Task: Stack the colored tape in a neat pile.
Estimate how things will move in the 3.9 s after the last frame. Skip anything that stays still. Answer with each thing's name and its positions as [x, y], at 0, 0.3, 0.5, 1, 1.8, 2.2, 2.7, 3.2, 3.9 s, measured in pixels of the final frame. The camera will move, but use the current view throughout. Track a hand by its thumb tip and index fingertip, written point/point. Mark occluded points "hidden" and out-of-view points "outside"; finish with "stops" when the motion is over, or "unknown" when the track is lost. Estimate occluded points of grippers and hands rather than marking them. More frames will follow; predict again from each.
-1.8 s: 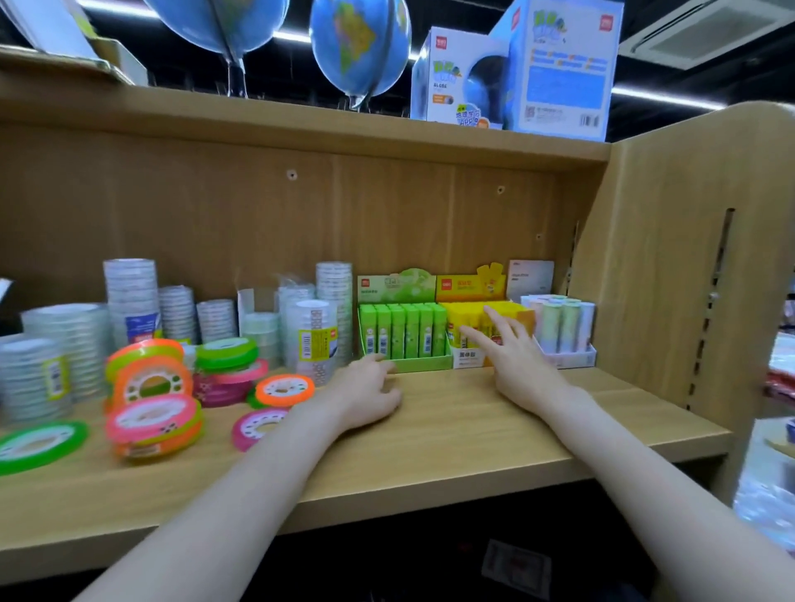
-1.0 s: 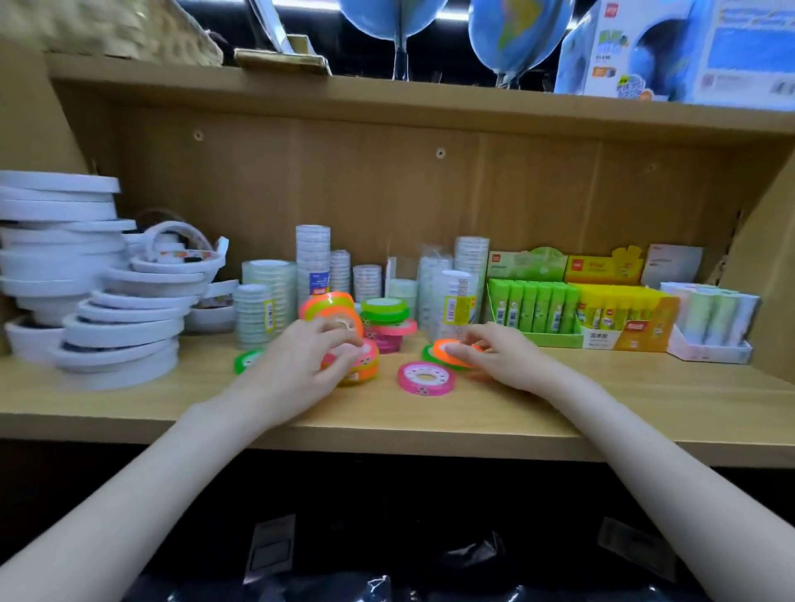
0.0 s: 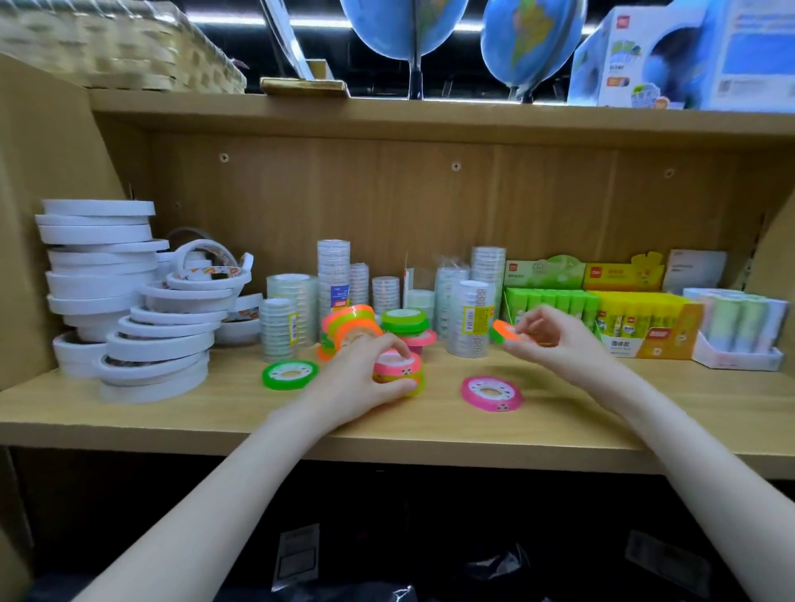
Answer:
orange and green tape roll pair: [503, 331] [481, 375] [473, 378] [494, 372] stops
green tape roll: [289, 374] [294, 375] [297, 376] [375, 340] [403, 353] [414, 353] [417, 324] [403, 357] [403, 357]
pair of green tape rolls: [405, 321] [405, 321] [405, 321] [404, 320] [488, 345] [495, 345] stops
orange and green tape roll pair: [358, 334] [358, 334] [358, 334] [358, 334] [358, 334] [367, 338] [350, 330] [328, 356] [330, 360]
pair of magenta tape rolls: [417, 341] [417, 341] [417, 341] [417, 341] [417, 341] [417, 341] [417, 341] [402, 323] [409, 347]
left hand: [418, 382]/[412, 355] [361, 355]/[353, 337] [315, 379]/[308, 364] [399, 336]/[395, 333] [420, 384]/[407, 347] [401, 324]/[385, 297] [348, 319]/[340, 297] [312, 321]/[307, 322] [341, 371]/[323, 318]
right hand: [498, 344]/[513, 335] [457, 387]/[459, 360] [449, 402]/[452, 365] [414, 327]/[405, 304] [465, 379]/[480, 329] [479, 345]/[473, 290] [408, 336]/[405, 338] [403, 331]/[408, 331] [397, 383]/[414, 349]

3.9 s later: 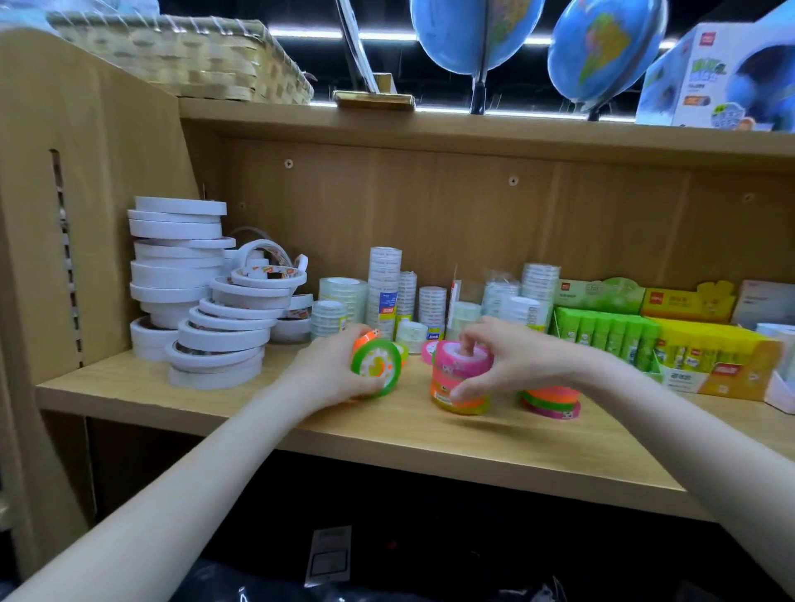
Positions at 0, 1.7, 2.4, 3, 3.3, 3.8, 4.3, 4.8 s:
orange and green tape roll pair: [376, 365] [350, 399] [350, 399] [350, 399] [363, 403] [457, 320] [565, 350] [570, 353]
pair of magenta tape rolls: [461, 360] [486, 364] stops
pink tape roll: [430, 353] [407, 322] [403, 363] [447, 299] [490, 329] [535, 339] stops
yellow and orange tape roll pair: [397, 354] [397, 354] [395, 376] [448, 315] [480, 347] [534, 352] stops
yellow-green tape roll: hidden [337, 358] [308, 366] [336, 344] [361, 376] [447, 297] [569, 322] [573, 326]
orange tape roll: hidden [318, 374] [309, 380] [343, 365] [361, 391] [455, 312] [572, 338] [569, 334]
left hand: [388, 377]/[373, 323] [331, 381]/[359, 357] [327, 379]/[306, 371] [363, 359]/[341, 332] [378, 413]/[382, 355] [472, 327]/[469, 281] [611, 331]/[585, 291] [503, 322]/[501, 324]
right hand: [445, 395]/[463, 362] [399, 325]/[399, 317] [376, 383]/[378, 351] [429, 321]/[428, 293] [463, 355]/[466, 324] [563, 315]/[561, 309] [609, 317]/[596, 318] [550, 355]/[560, 318]

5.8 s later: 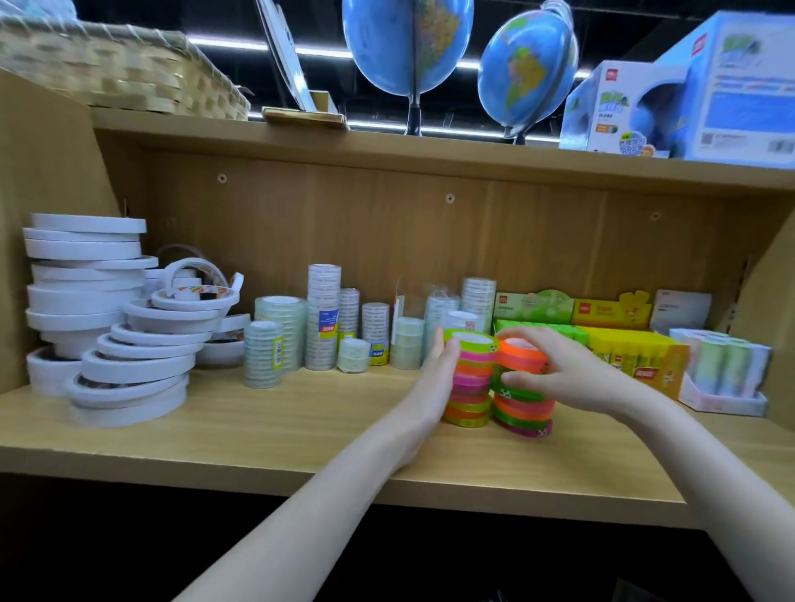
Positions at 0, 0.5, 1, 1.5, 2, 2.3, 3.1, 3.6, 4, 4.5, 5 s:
small stack of clear tape: [354, 355] [350, 355] [377, 373] stops
tall clear tape pack with blue label: [323, 317] [323, 317] [323, 317] [340, 282] [511, 243] [518, 271] [457, 254] [446, 298] [443, 309] stops
clear tape pack in loose wrap: [440, 317] [440, 317] [440, 317] [440, 317] [440, 317] [441, 327] [413, 329] stops
left hand: [453, 334]/[439, 320] [273, 356]/[269, 306] [274, 357]/[276, 323] [279, 354]/[285, 323] [421, 299]/[434, 269] [438, 309]/[440, 297] [409, 305]/[409, 295] [413, 306]/[414, 292] [422, 316]/[423, 280] [429, 328]/[429, 290] [357, 322]/[373, 304]
right hand: [496, 375]/[489, 331] [341, 343]/[338, 311] [359, 350]/[362, 335] [337, 275]/[362, 232] [504, 234]/[513, 169] [509, 266]/[518, 207] [453, 254]/[466, 216] [444, 286]/[451, 260] [485, 292]/[472, 273] [474, 312]/[480, 278] [414, 308]/[414, 288]

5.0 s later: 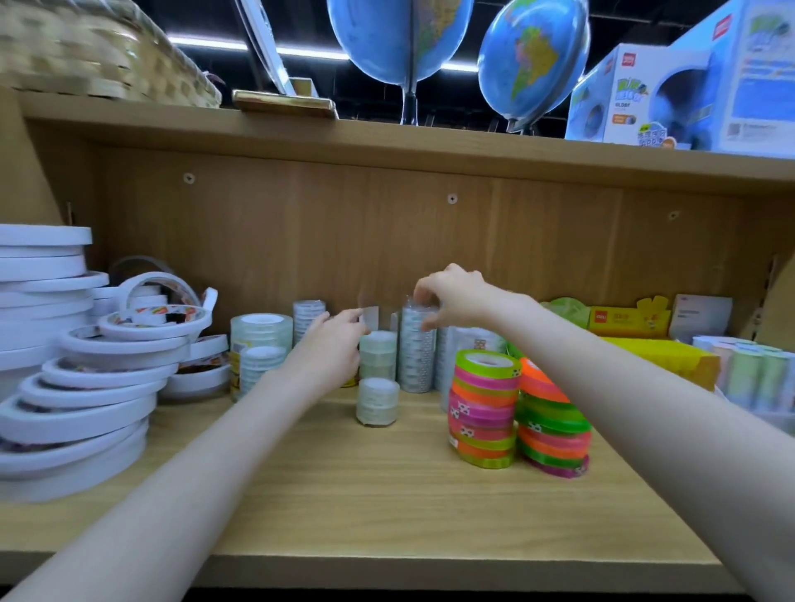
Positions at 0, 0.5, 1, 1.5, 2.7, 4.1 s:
small stack of clear tape: [378, 402] [378, 402] [407, 280] [382, 322] [387, 323] hidden
clear tape pack in loose wrap: [417, 348] [397, 355] stops
short clear tape pack with blue label: [348, 347] [337, 353] [339, 339] [313, 351] stops
left hand: [353, 341]/[370, 319] [336, 359]/[356, 345] [345, 349]/[363, 327] [348, 374]/[377, 344] [356, 396]/[383, 343] [262, 390]/[250, 332]
right hand: [418, 323]/[416, 299] [377, 360]/[379, 340] [406, 285]/[407, 263] [374, 322]/[377, 302] [397, 301]/[381, 298] [337, 340]/[328, 291]

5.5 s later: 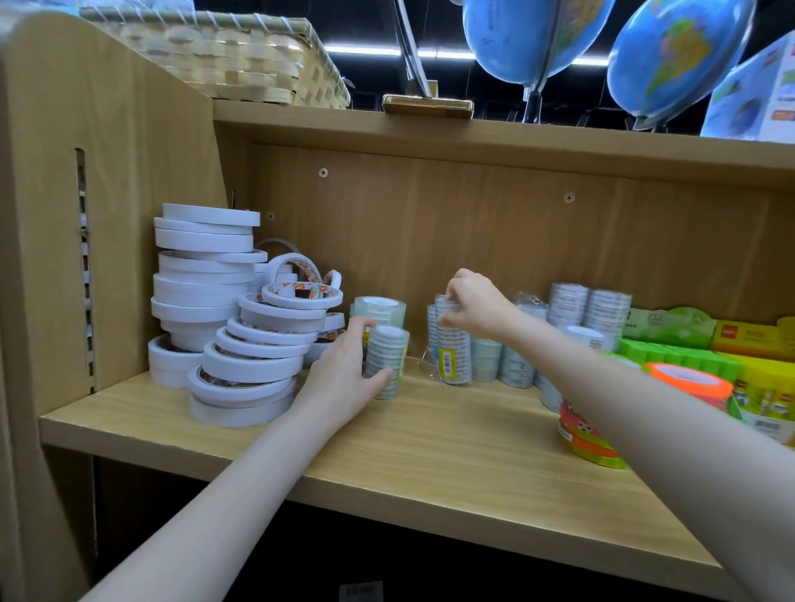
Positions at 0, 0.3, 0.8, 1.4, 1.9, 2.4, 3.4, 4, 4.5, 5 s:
orange and green tape roll pair: [679, 460] [679, 460] [679, 460] [679, 460] [679, 460] [679, 460] [679, 460] [679, 460] [679, 460] [661, 454]
magenta tape roll: [677, 479] [677, 479] [677, 479] [677, 479] [677, 479] [677, 479] [677, 479] [677, 479] [677, 479] [657, 470]
pair of green tape rolls: [683, 431] [683, 431] [683, 431] [683, 431] [683, 431] [683, 431] [683, 431] [683, 431] [683, 431] [662, 423]
orange and green tape roll pair: [678, 405] [678, 405] [678, 405] [678, 405] [678, 405] [678, 405] [678, 405] [678, 405] [678, 405] [662, 398]
yellow-green tape roll: [625, 364] [625, 364] [625, 364] [625, 364] [625, 364] [625, 364] [625, 364] [625, 364] [625, 364] [602, 361]
orange tape roll: [689, 381] [689, 381] [689, 381] [689, 381] [689, 381] [689, 381] [689, 381] [689, 381] [689, 381] [673, 378]
slim clear tape pack with yellow label: [453, 341] [459, 337] [450, 333] [471, 318] stops
wide clear tape pack: [378, 323] [378, 323] [378, 323] [420, 338] [508, 365] [508, 365] [510, 373] [436, 352] [454, 353] [450, 355]
short clear tape pack with yellow label: [386, 361] [383, 361] [369, 357] [367, 359] [371, 360] [389, 340] stops
white-topped tape pack with yellow label: [571, 360] [571, 360] [571, 360] [571, 360] [571, 360] [571, 360] [571, 360] [505, 360] [528, 360] [528, 360]
left hand: [393, 362]/[379, 319] [389, 361]/[376, 318] [381, 362]/[358, 321] [381, 363]/[355, 332] [379, 370]/[361, 334] [376, 381]/[371, 350] [508, 383]/[466, 316] [457, 359]/[420, 324] [459, 346]/[441, 300] [623, 404]/[579, 358]
right hand: [434, 316]/[448, 300] [447, 308]/[461, 294] [441, 307]/[453, 282] [417, 318]/[426, 307] [405, 336]/[384, 301] [387, 340]/[392, 311] [612, 392]/[585, 342] [513, 321]/[496, 323] [628, 336]/[608, 326] [641, 427]/[658, 364]

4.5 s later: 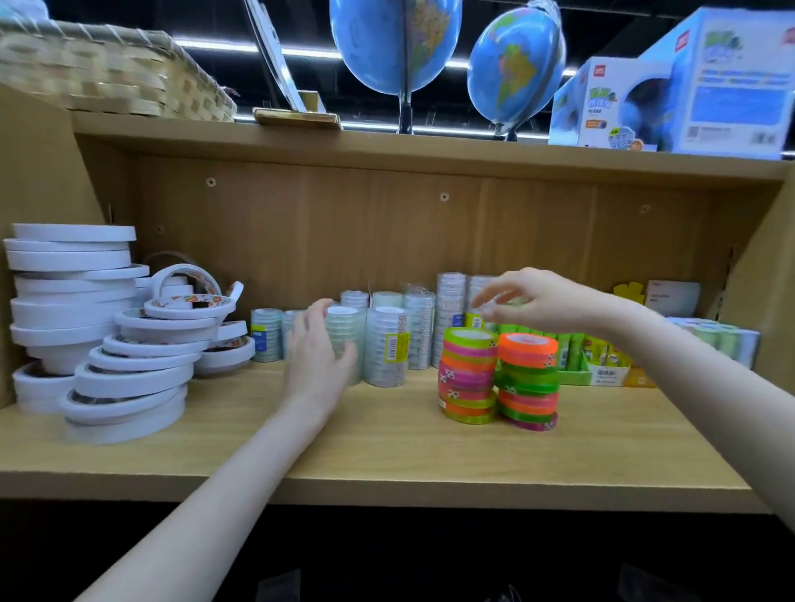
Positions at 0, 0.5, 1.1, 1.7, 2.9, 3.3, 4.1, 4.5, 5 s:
orange and green tape roll pair: [528, 407] [513, 407] [488, 402] [489, 399] [486, 396] [482, 396] stops
magenta tape roll: [529, 423] [512, 421] [486, 413] [488, 410] [477, 411] stops
pair of green tape rolls: [528, 384] [514, 382] [487, 372] [488, 373] [487, 376] [482, 374] stops
pink, orange and yellow tape stack: [467, 405] [460, 407] [439, 402] [441, 402] [432, 394] stops
orange and green tape roll pair: [527, 362] [515, 361] [485, 352] stops
pair of magenta tape rolls: [467, 377] [459, 378] [438, 375] [437, 374] [431, 371] [427, 370] [428, 370] [435, 372] [429, 371]
pink tape roll: [470, 350] [460, 349] [435, 347] [435, 347] [430, 346] stops
yellow and orange tape roll pair: [468, 362] [459, 362] [436, 359] [436, 358] [430, 357] stops
yellow-green tape roll: [471, 338] [460, 337] [436, 335] stops
orange tape roll: [527, 345] [515, 343] [484, 336] stops
left hand: [347, 338]/[328, 297] [483, 371]/[454, 337] [481, 373]/[437, 340] [467, 398]/[431, 338] [455, 410]/[413, 328] [443, 408]/[416, 334] [442, 371]/[413, 327] [460, 348]/[413, 301] [447, 363]/[424, 325]
right hand: [478, 313]/[467, 306] [495, 387]/[513, 334] [460, 387]/[475, 331] [466, 389]/[481, 341] [469, 409]/[493, 331] [469, 409]/[489, 335] [473, 379]/[477, 325] [473, 349]/[478, 319] [472, 358]/[481, 314]

